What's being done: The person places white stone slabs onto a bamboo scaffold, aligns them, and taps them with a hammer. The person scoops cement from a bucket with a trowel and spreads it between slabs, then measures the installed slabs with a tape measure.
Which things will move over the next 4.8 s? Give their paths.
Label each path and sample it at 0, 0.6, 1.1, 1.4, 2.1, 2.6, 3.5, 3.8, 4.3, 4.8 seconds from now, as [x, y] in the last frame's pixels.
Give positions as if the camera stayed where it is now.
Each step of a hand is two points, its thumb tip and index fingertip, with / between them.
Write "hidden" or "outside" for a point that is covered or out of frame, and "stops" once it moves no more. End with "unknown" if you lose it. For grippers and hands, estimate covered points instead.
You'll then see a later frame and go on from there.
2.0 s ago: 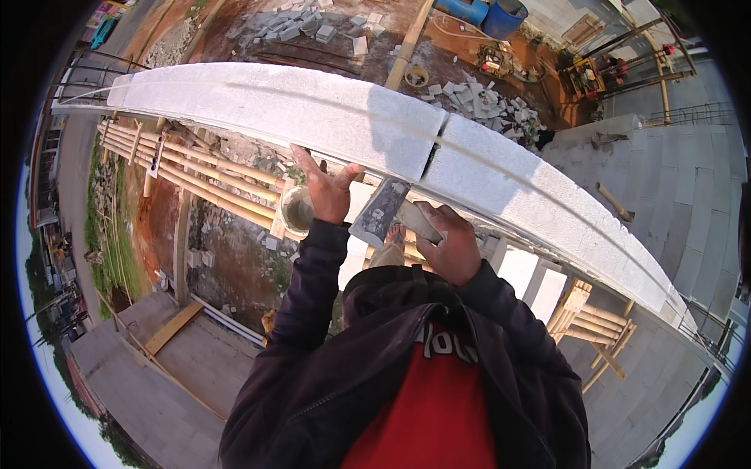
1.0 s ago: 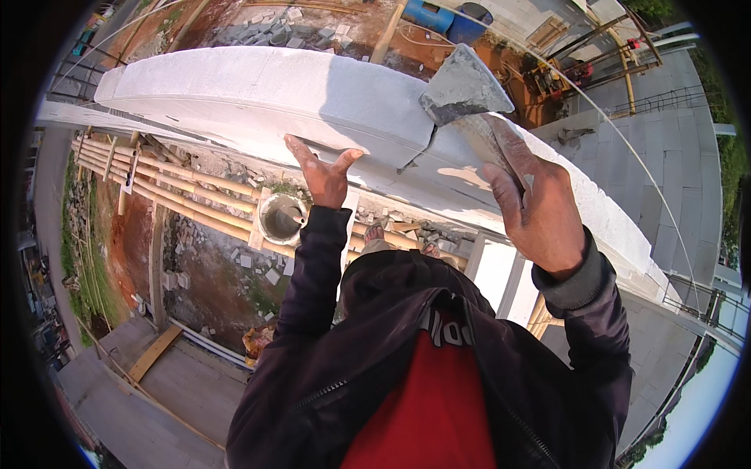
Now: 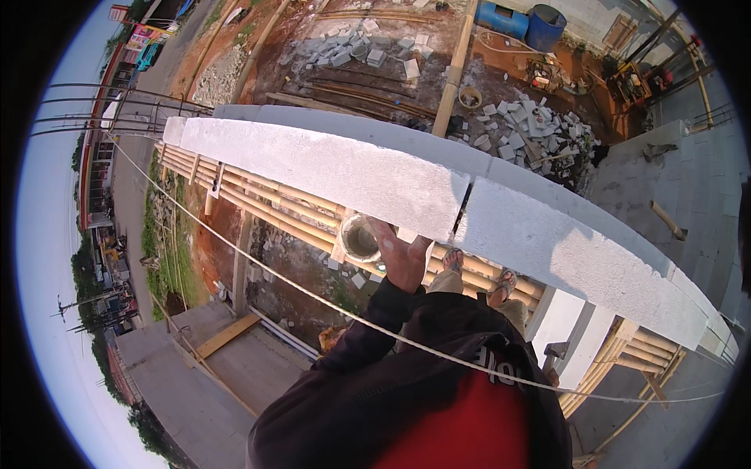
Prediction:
hammer with wooden handle: [554, 355] [556, 350] [558, 345] [559, 342] [546, 350] [586, 337] [605, 301] [602, 308] [603, 331] [708, 337]
left hand: [438, 228]/[372, 198] [342, 201]/[340, 174] [336, 207]/[337, 176] [323, 202]/[330, 174] [368, 215]/[369, 202] [553, 309]/[553, 301] [635, 305]/[682, 286] [634, 310]/[679, 283] [630, 315]/[676, 289] [646, 309]/[683, 290]

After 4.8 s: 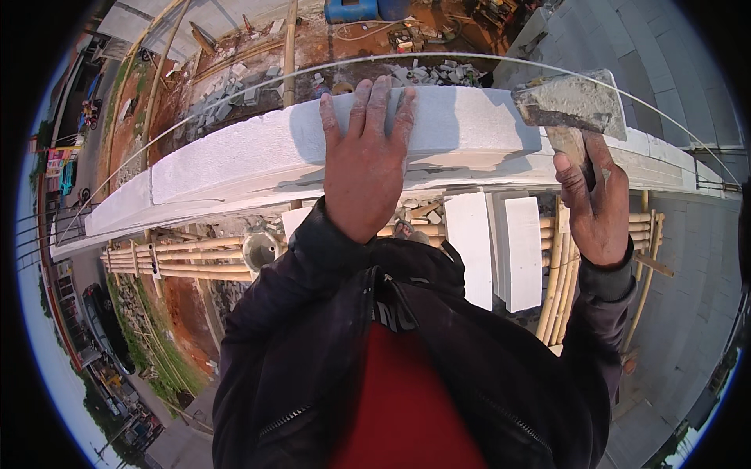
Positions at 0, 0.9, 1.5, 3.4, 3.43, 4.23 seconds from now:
hammer with wooden handle: [569, 117] [347, 83] [301, 105] hidden hidden [300, 98]
white cement bucket: [261, 250] [261, 250] [261, 250] [256, 253] [257, 256] [185, 295]
left hand: [404, 153]/[417, 92] [232, 334]/[216, 294] [217, 309]/[208, 301] [284, 250]/[286, 251] [286, 251]/[287, 252] [240, 294]/[236, 293]
right hand: [562, 163]/[568, 142] [338, 125]/[341, 87] [249, 154]/[265, 130] [396, 213]/[399, 215] [393, 214]/[396, 214] [234, 270]/[235, 259]

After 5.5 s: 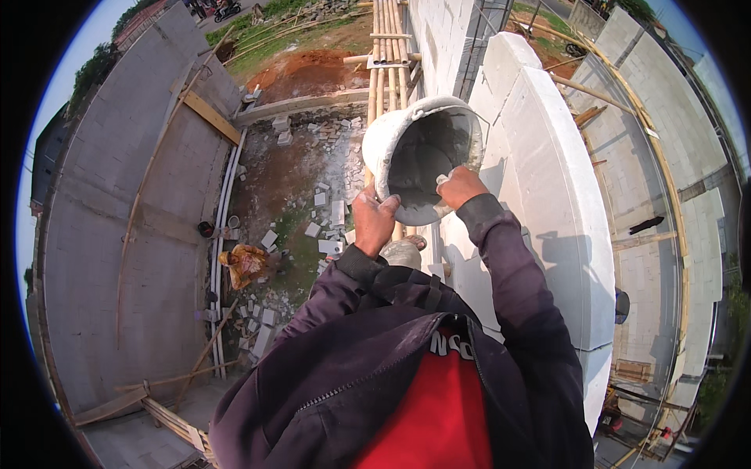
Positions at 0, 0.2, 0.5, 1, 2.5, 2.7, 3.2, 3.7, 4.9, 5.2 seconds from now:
white cement bucket: [425, 161] [427, 142] [428, 115] [431, 96] [359, 117] [361, 120] [372, 120] [422, 73] [439, 39] [445, 49]
oval cement trowel: [439, 178] [423, 180] [425, 166] [441, 149] [501, 130] [509, 156] [525, 204] [550, 127] [445, 89] [487, 87]
left hand: [395, 198]/[392, 190] [393, 179]/[394, 174] [391, 145]/[392, 137] [383, 116]/[386, 107] [333, 127]/[335, 127] [337, 130]/[338, 128] [344, 129]/[345, 127] [386, 88]/[386, 82] [404, 64]/[401, 57] [403, 68]/[402, 61]
right hand: [442, 193]/[447, 187] [428, 173]/[433, 183] [442, 149]/[452, 150] [472, 110]/[481, 128] [543, 115]/[542, 117] [555, 134]/[555, 136] [566, 175]/[567, 174] [579, 84]/[572, 98] [473, 48]/[476, 57] [522, 47]/[529, 66]

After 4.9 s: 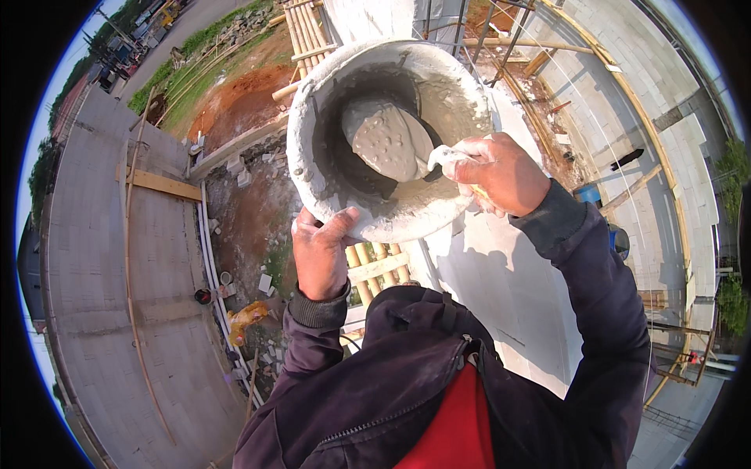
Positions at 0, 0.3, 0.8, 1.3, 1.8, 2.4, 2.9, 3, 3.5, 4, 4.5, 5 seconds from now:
white cement bucket: [390, 141] [401, 143] [335, 149] [318, 185] [329, 192] [324, 205] [319, 212] [317, 214] [321, 214] [326, 211] [321, 221] [380, 274]
oval cement trowel: [405, 148] [473, 140] [592, 206] [567, 279] [583, 338] [563, 245] [495, 137] [493, 139] [551, 256] [562, 347] [567, 329] [611, 314]
left hand: [352, 215]/[343, 193] [351, 209]/[345, 186] [308, 193]/[305, 179] [301, 207]/[300, 205] [312, 211]/[312, 210] [304, 229]/[299, 222] [301, 241]/[298, 232] [300, 242]/[297, 235] [302, 238]/[300, 232] [308, 232]/[308, 229] [302, 247]/[301, 243] [352, 330]/[340, 309]
right hand: [451, 173]/[456, 176] [539, 186]/[544, 207] [621, 246]/[609, 259] [579, 316]/[583, 307] [592, 365]/[590, 364] [569, 276]/[574, 268] [506, 145]/[509, 149] [506, 147]/[511, 150] [572, 275]/[572, 272] [585, 367]/[584, 359] [586, 355]/[586, 345] [636, 356]/[628, 326]

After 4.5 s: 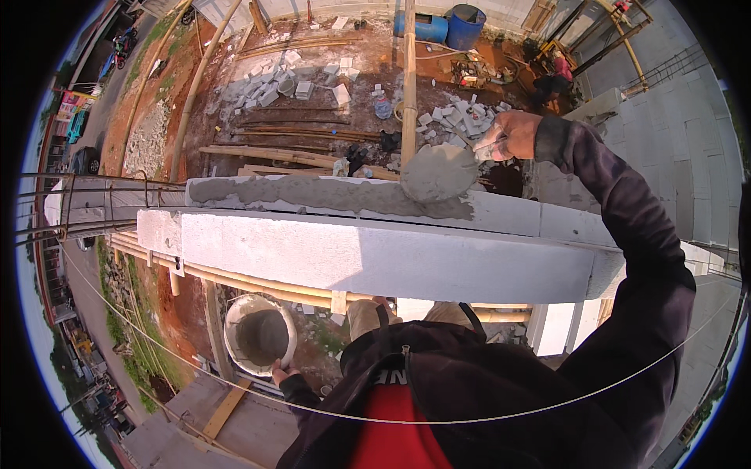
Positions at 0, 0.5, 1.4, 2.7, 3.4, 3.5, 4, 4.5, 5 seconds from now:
white cement bucket: [261, 334] [266, 335] [259, 328] [270, 341] [289, 380] [289, 374] [301, 373] [308, 370] [314, 375]
oval cement trowel: [449, 170] [373, 132] [227, 281] [427, 224] [545, 185] [542, 187] [466, 184] [550, 183] [442, 163]
left hand: [274, 360]/[272, 357] [310, 396]/[292, 393] [339, 422]/[327, 421] [340, 419]/[312, 411] [318, 407]/[310, 403] [318, 404]/[310, 400] [330, 404]/[323, 400] [332, 399]/[326, 395] [340, 401]/[335, 397]
right hand: [502, 159]/[492, 151] [490, 146]/[440, 123] [297, 372]/[268, 376] [600, 295]/[546, 241] [609, 200]/[596, 184] [603, 201]/[590, 185] [546, 200]/[530, 188] [598, 193]/[591, 180] [537, 192]/[524, 178]

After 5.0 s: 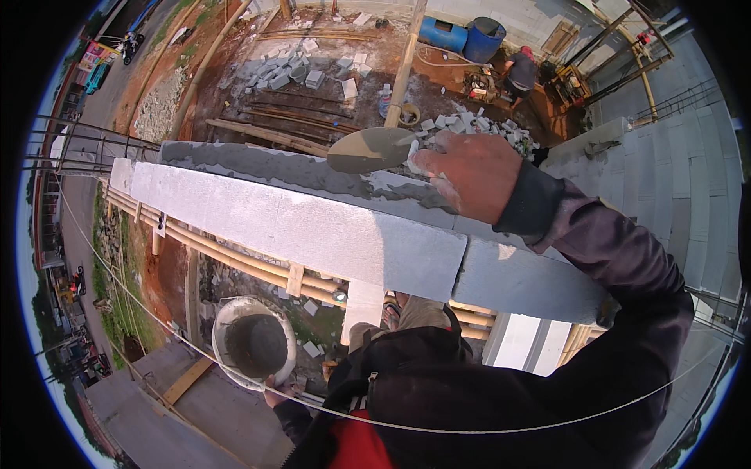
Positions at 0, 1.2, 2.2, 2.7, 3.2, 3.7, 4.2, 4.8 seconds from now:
white cement bucket: [253, 344] [243, 313] [253, 309] [313, 272] [331, 262] stops
oval cement trowel: [381, 151] [246, 269] [277, 288] [323, 270] stops
white stone slab: [364, 308] [364, 308] [364, 308] [364, 308] [342, 295] [331, 303] [339, 313] [327, 321]
left hand: [268, 372]/[266, 368] [272, 374]/[265, 367] [278, 360]/[272, 357] [324, 293]/[321, 292] [329, 282]/[330, 283] [345, 341]/[351, 342] [364, 343]/[373, 344] [377, 340]/[365, 329]
right hand: [452, 182]/[440, 166] [273, 322]/[254, 328] [260, 317]/[254, 307] [400, 256]/[399, 255] [382, 235]/[387, 221] [383, 229]/[393, 224] [395, 234]/[410, 229] [401, 270]/[384, 273]

